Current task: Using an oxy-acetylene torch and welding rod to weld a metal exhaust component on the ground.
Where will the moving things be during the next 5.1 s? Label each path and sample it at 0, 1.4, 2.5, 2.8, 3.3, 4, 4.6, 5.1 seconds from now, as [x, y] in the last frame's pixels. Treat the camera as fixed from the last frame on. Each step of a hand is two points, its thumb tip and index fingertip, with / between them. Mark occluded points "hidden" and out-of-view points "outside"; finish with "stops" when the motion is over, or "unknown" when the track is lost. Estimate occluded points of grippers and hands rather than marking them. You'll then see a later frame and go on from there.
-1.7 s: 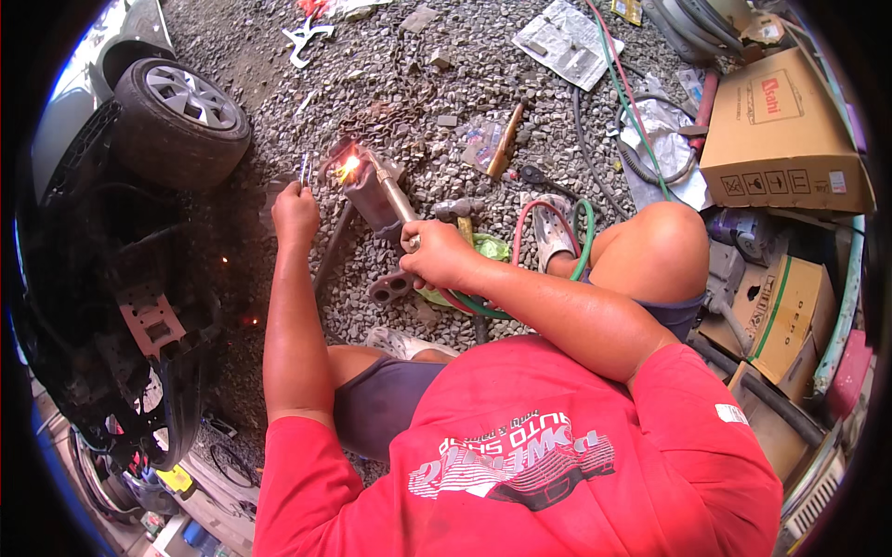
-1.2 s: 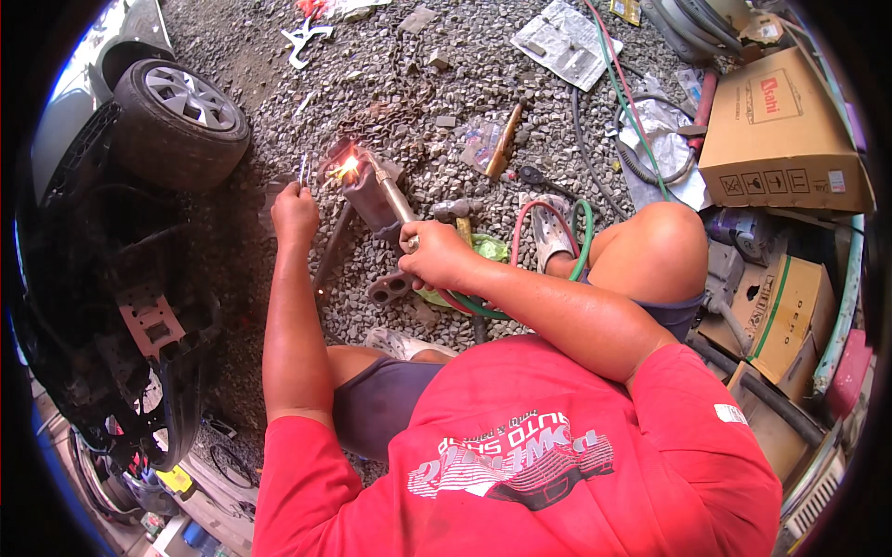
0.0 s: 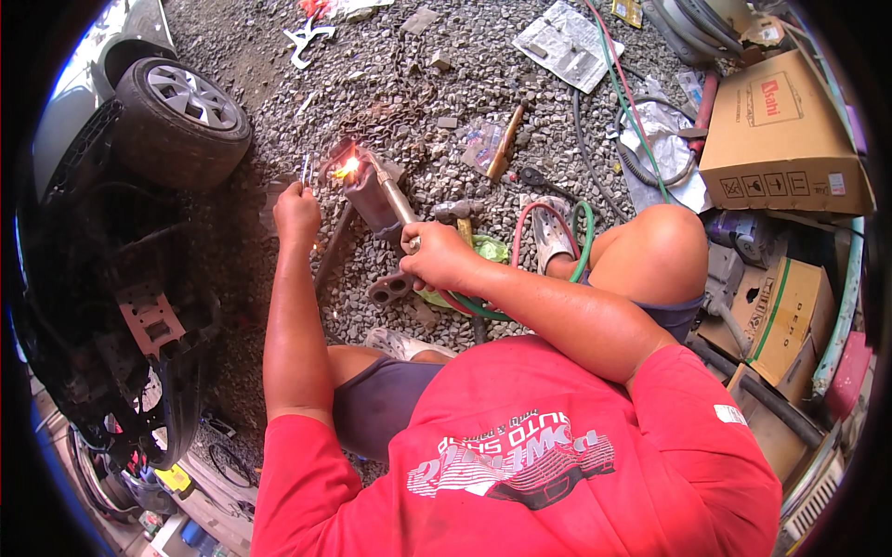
oxy-acetylene welding torch: [400, 203] [399, 204] [433, 182] [442, 194] [366, 305] [375, 267] [462, 154] [446, 158]
bent metal welding rod: [307, 170] hidden [289, 175] [258, 216] [248, 277] [324, 279] [277, 233] [249, 216]
right hand: [405, 263]/[407, 256] [404, 263]/[406, 256] [412, 239]/[419, 230] [420, 253]/[429, 242] [402, 376]/[403, 356] [407, 345]/[408, 327] [454, 209]/[464, 204] [448, 211]/[452, 198]

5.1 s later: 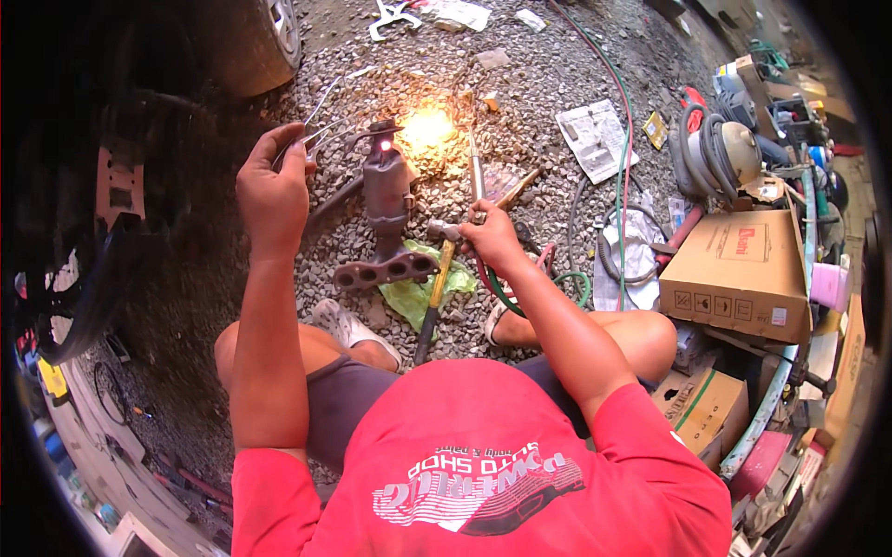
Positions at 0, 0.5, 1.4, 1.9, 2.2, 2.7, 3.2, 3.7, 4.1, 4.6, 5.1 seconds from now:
oxy-acetylene welding torch: [478, 181] [459, 201] [459, 201] [461, 196] [498, 170] [555, 181] [490, 205] [439, 214] [422, 222] [449, 203] [437, 204]
bent metal welding rod: [309, 130] [290, 129] [284, 130] [285, 128] [282, 128] [300, 139] [344, 147] [373, 186] [329, 163] [343, 169] [346, 169]
left hand: [297, 142]/[302, 127] [287, 134]/[292, 119] [280, 134]/[286, 119] [280, 134]/[286, 119] [278, 134]/[284, 119] [287, 147]/[296, 132] [317, 161]/[332, 144] [348, 220]/[356, 204] [335, 174]/[343, 178] [343, 190]/[346, 189] [346, 188]/[350, 189]
right hand: [458, 226]/[465, 217] [450, 243]/[457, 232] [457, 240]/[454, 226] [456, 240]/[459, 222] [479, 223]/[487, 216] [531, 228]/[551, 226] [479, 265]/[498, 257] [427, 275]/[449, 268] [416, 288]/[423, 277] [433, 264]/[436, 253] [427, 263]/[426, 251]

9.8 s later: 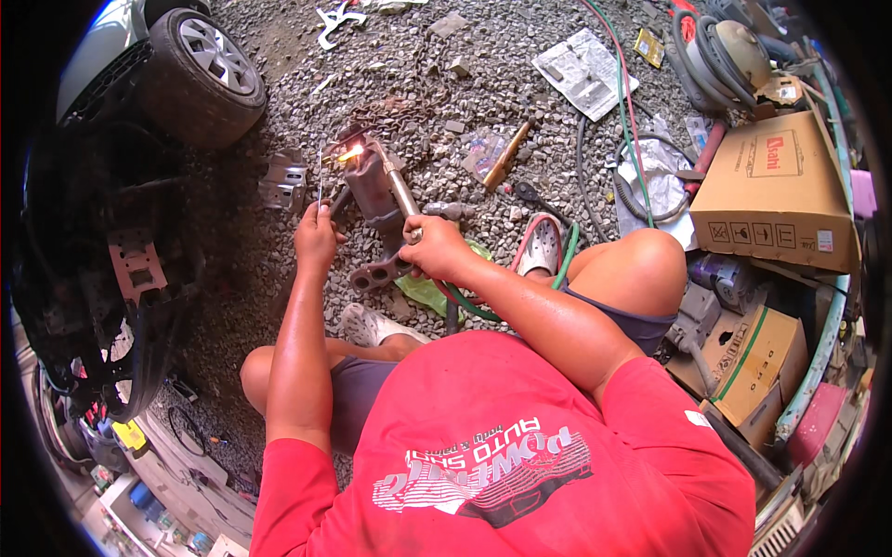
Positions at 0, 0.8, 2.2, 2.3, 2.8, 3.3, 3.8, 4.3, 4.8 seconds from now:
bent metal welding rod: [319, 187] [318, 188] [318, 189] [318, 188] [316, 190] [321, 186] [326, 176] stops

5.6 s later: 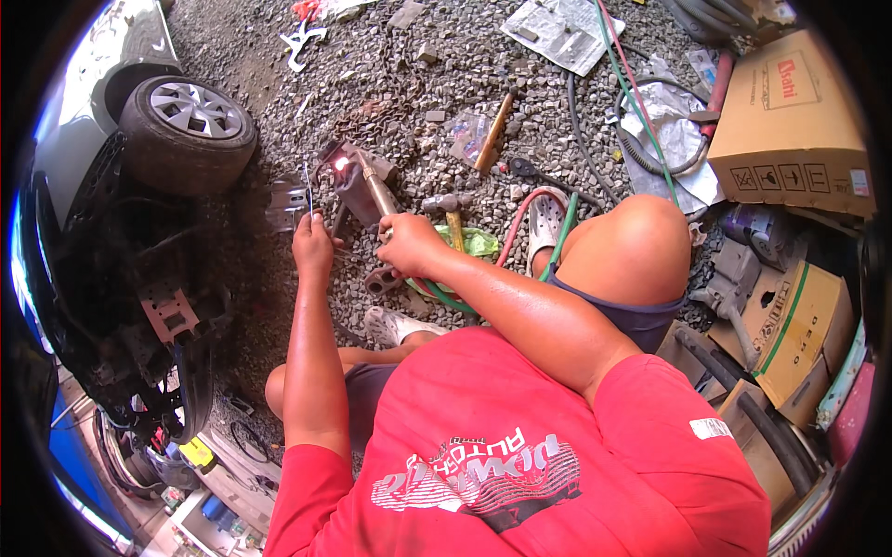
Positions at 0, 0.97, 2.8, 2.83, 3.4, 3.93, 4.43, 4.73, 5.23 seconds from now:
oxy-acetylene welding torch: [381, 195] [381, 196] [379, 197] [378, 197] [380, 197] [379, 197] [388, 172] [386, 166] [389, 178]
bent metal welding rod: [309, 196] [310, 198] [308, 201] [307, 202] [310, 202] [308, 206] [329, 230] [389, 248] [425, 224]
left hand: [316, 213]/[323, 210] [318, 215]/[325, 212] [316, 219]/[324, 215] [315, 219]/[324, 214] [316, 218]/[324, 215] [315, 222]/[323, 219] [340, 245]/[347, 242] [395, 265]/[390, 257] [423, 254]/[420, 232]
right hand: [383, 251]/[381, 238] [384, 252]/[381, 240] [386, 255]/[381, 241] [386, 254]/[380, 240] [385, 253]/[381, 240] [385, 256]/[379, 237] [387, 234]/[390, 224] [383, 230]/[389, 225] [399, 246]/[414, 238]

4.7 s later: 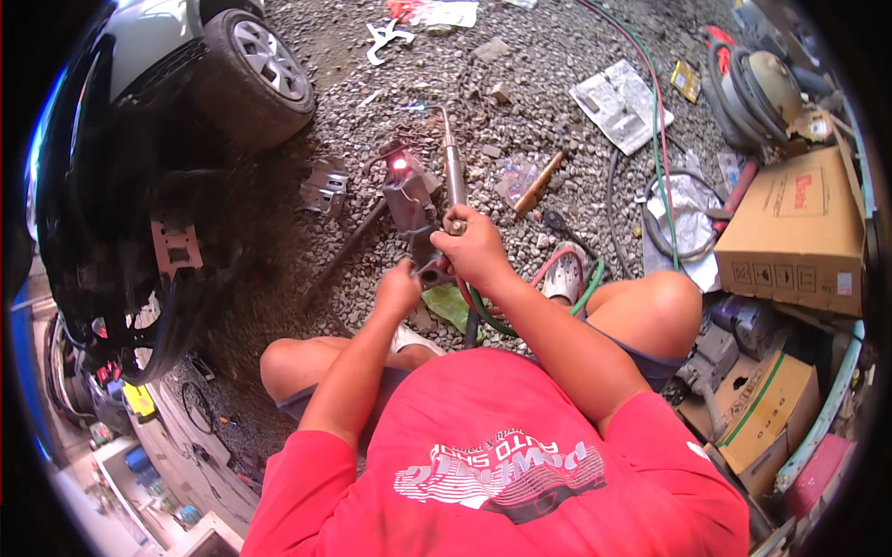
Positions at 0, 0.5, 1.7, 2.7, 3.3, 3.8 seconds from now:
oxy-acetylene welding torch: [456, 178] [459, 190] [441, 207] [417, 217] stops
bent metal welding rod: [413, 258] [450, 245] [482, 234] [352, 223] stops
left hand: [414, 275]/[410, 266] [440, 272]/[443, 251] [478, 259]/[470, 248] [353, 227]/[361, 224] stops
right hand: [435, 236]/[441, 232] [449, 253]/[465, 250] [444, 266]/[460, 260] [426, 268]/[436, 260] stops

